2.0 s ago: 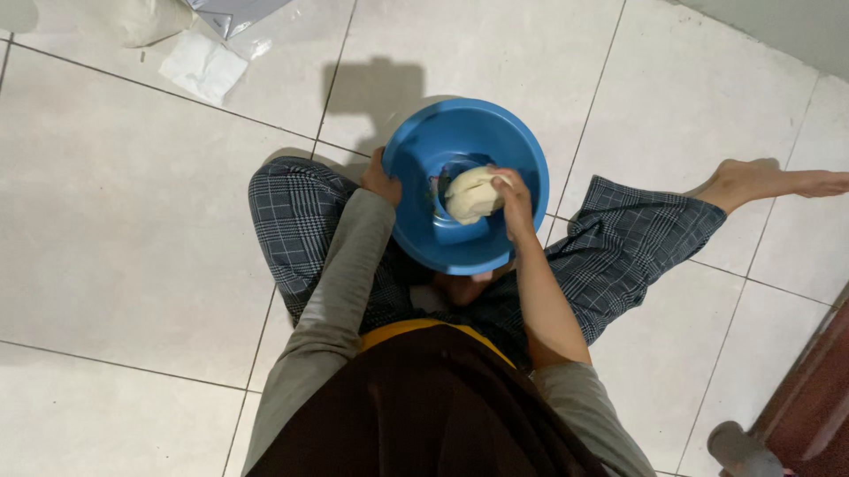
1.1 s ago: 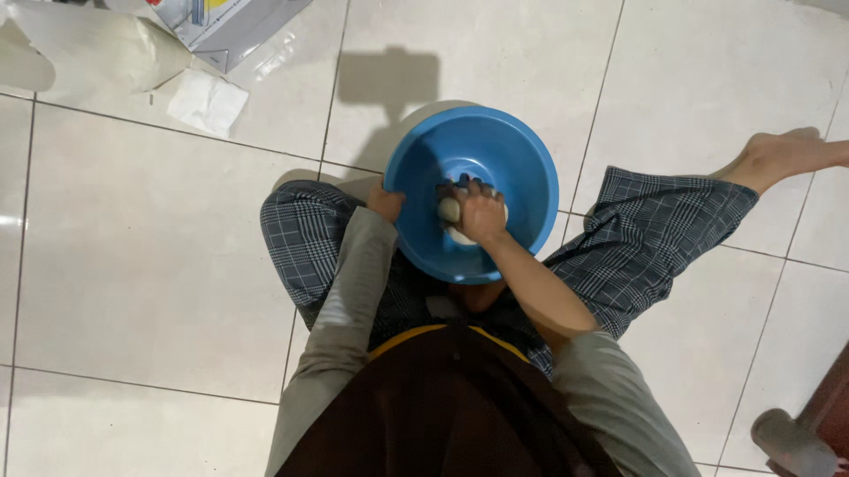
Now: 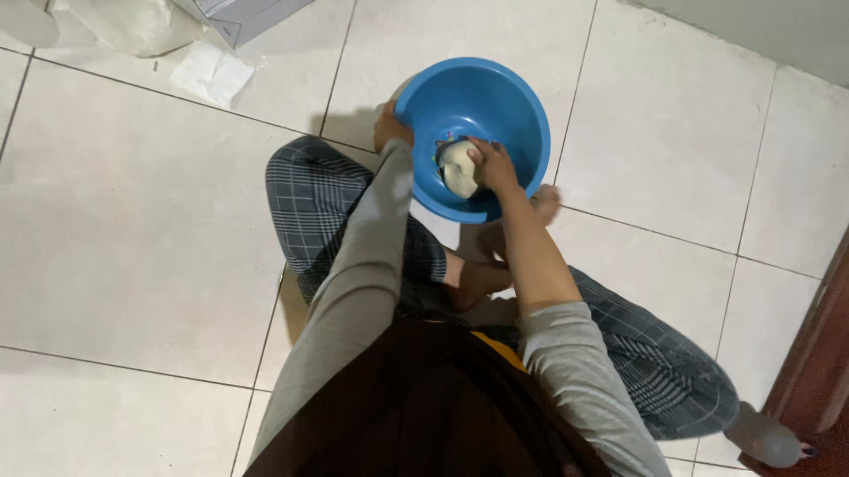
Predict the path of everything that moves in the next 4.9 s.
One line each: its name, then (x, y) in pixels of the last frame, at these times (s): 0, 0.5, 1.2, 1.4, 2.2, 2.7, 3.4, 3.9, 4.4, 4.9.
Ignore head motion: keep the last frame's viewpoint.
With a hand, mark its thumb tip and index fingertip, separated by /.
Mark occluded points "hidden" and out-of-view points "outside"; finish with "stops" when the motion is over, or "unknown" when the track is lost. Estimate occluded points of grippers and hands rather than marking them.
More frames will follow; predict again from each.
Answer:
blue plastic bowl: (471, 139) (464, 124) (463, 136) (464, 139) (475, 135) (469, 161) (475, 168) (468, 168) (461, 163) (467, 170)
lump of pale dough: (460, 168) (453, 155) (451, 160) (452, 159) (462, 152) (447, 150) (451, 173) (441, 163) (436, 173) (443, 193)
left hand: (402, 126)/(399, 100) (395, 93)/(392, 83) (387, 100)/(388, 87) (388, 105)/(390, 91) (402, 119)/(392, 87) (405, 137)/(390, 123) (416, 128)/(410, 116) (404, 133)/(394, 118) (397, 131)/(387, 116) (398, 133)/(394, 126)
right hand: (465, 149)/(467, 136) (451, 139)/(455, 121) (428, 161)/(458, 134) (435, 152)/(453, 135) (459, 137)/(470, 124) (440, 150)/(451, 125) (424, 172)/(427, 152) (432, 130)/(443, 129) (450, 157)/(447, 149) (413, 191)/(422, 169)

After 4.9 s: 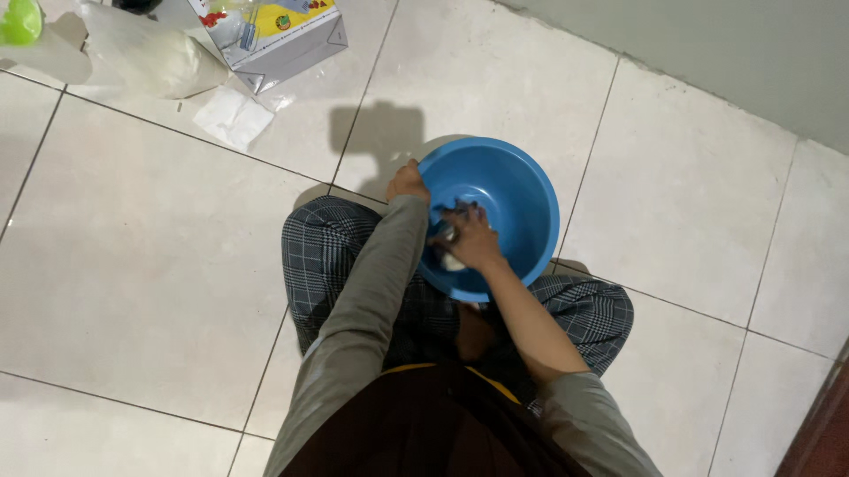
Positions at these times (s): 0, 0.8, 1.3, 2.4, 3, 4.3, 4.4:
lump of pale dough: (459, 244) (458, 223) (458, 245) (459, 236) (454, 243) (469, 228) (469, 238)
left hand: (419, 179)/(416, 171) (427, 184)/(422, 170) (428, 183)/(420, 170) (432, 187)/(425, 179) stops
right hand: (431, 241)/(441, 218) (436, 200)/(448, 200) (469, 215)/(462, 195) (446, 217)/(440, 197) (439, 217)/(441, 206) (435, 222)/(444, 210) (442, 247)/(445, 227)

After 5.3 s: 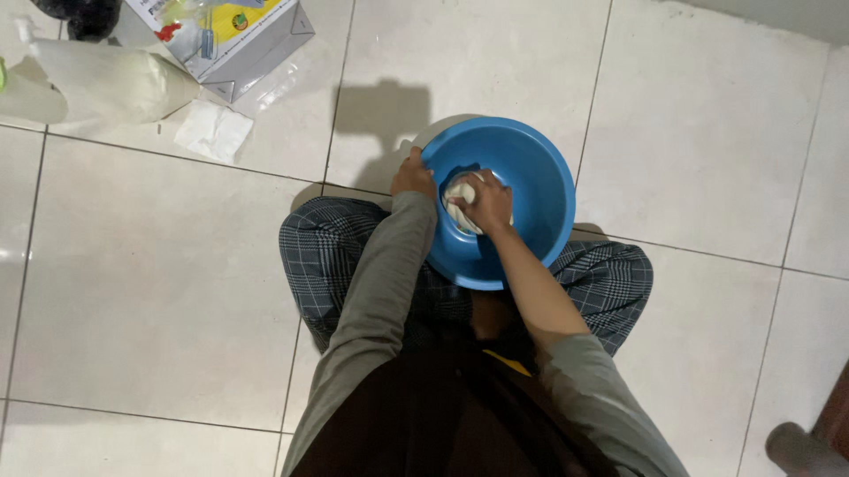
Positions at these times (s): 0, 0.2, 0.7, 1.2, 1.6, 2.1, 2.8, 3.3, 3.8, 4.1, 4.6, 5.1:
lump of pale dough: (472, 203) (476, 211) (479, 205) (475, 218) (469, 221) (464, 215) (501, 183) (474, 205) (465, 219) (471, 233) (468, 212) (469, 222)
right hand: (449, 200)/(459, 182) (462, 207)/(473, 190) (495, 189)/(502, 195) (467, 195)/(463, 187) (457, 219)/(445, 214) (437, 206)/(445, 198) (472, 197)/(473, 191) (509, 191)/(505, 196) (438, 203)/(445, 198) (444, 248)/(444, 224) (444, 191)/(449, 185) (438, 210)/(446, 188)

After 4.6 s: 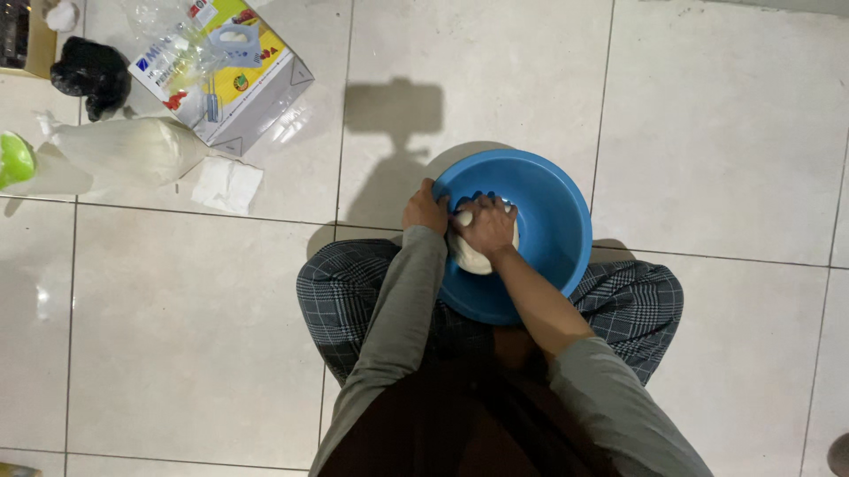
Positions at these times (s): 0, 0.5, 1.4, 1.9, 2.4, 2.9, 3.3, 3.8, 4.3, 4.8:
lump of pale dough: (480, 238) (482, 250) (476, 278) (477, 266) (475, 269) (500, 256) (485, 245) (495, 252) stops
right hand: (454, 219)/(458, 212) (449, 242)/(456, 217) (461, 275)/(463, 245) (458, 270)/(462, 236) (461, 277)/(465, 242) (489, 267)/(507, 235) (466, 242)/(477, 234) (445, 256)/(455, 228) (443, 240)/(458, 225) (453, 229)/(457, 221)

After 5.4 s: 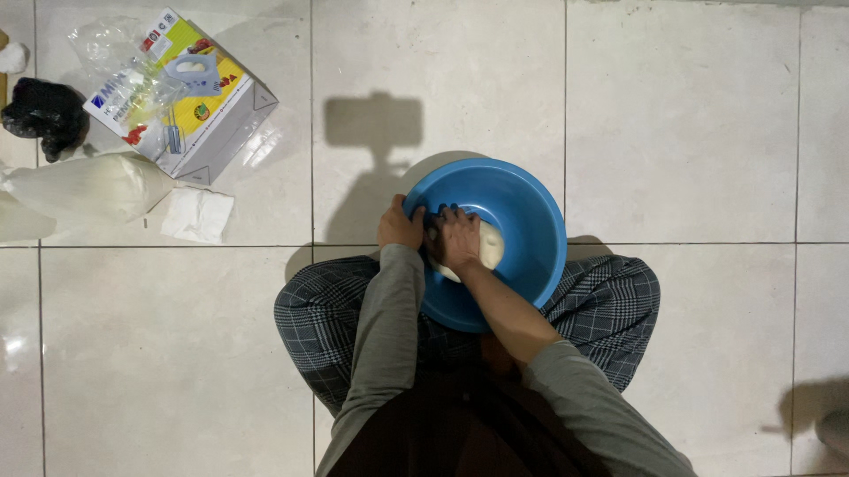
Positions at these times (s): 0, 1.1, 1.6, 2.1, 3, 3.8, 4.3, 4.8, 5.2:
blue plastic bowl: (483, 245) (483, 240) (484, 232) (483, 231) (488, 239) (488, 236) (484, 229) stops
lump of pale dough: (472, 249) (470, 254) (482, 264) (465, 259) (467, 250) (465, 246) (470, 275) (476, 246) (470, 245)
right hand: (425, 241)/(435, 225) (428, 250)/(436, 237) (502, 246)/(510, 243) (470, 247)/(488, 249) (445, 224)/(451, 222) (444, 212)/(452, 211) (466, 282)/(478, 247) (487, 253)/(486, 231) (472, 263)/(474, 249)

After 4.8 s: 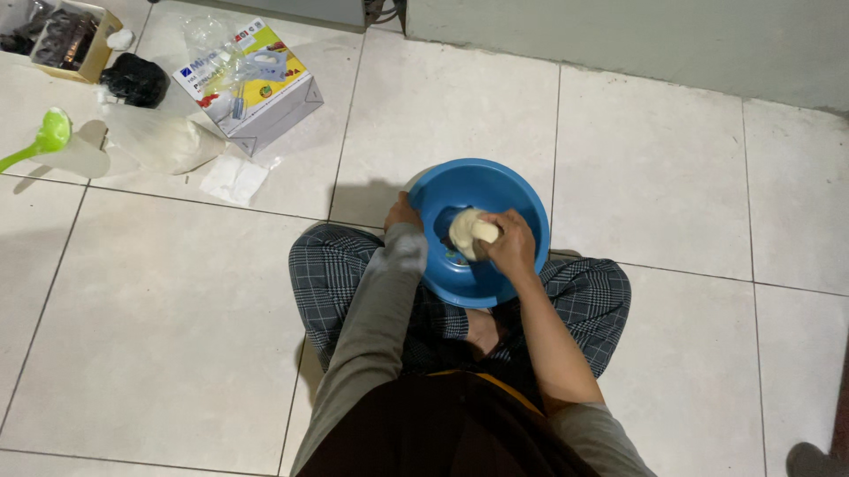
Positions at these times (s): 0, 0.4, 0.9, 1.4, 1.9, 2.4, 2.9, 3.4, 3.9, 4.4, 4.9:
blue plastic bowl: (478, 232) (478, 234) (481, 234) (483, 240) (477, 246) (480, 238) (465, 240) (460, 233) (461, 233) (460, 237) (461, 241)
lump of pale dough: (472, 233) (466, 237) (474, 244) (475, 250) (470, 251) (473, 235) (459, 250) (457, 258) (454, 253) (462, 257) (457, 252)
left hand: (415, 210)/(407, 200) (418, 208)/(409, 200) (420, 206)/(411, 198) (426, 203)/(416, 196) (421, 211)/(410, 205) (425, 210)/(415, 201) (404, 221)/(391, 205) (398, 219)/(387, 208) (396, 222)/(387, 211) (402, 220)/(389, 218) (397, 226)/(391, 223)
right hand: (481, 241)/(482, 219) (467, 252)/(470, 243) (443, 232)/(450, 220) (438, 246)/(447, 235) (442, 241)/(447, 228) (447, 225)/(454, 218) (448, 239)/(436, 229) (455, 263)/(463, 247) (453, 269)/(453, 242) (431, 275)/(436, 249) (427, 244)/(432, 238)

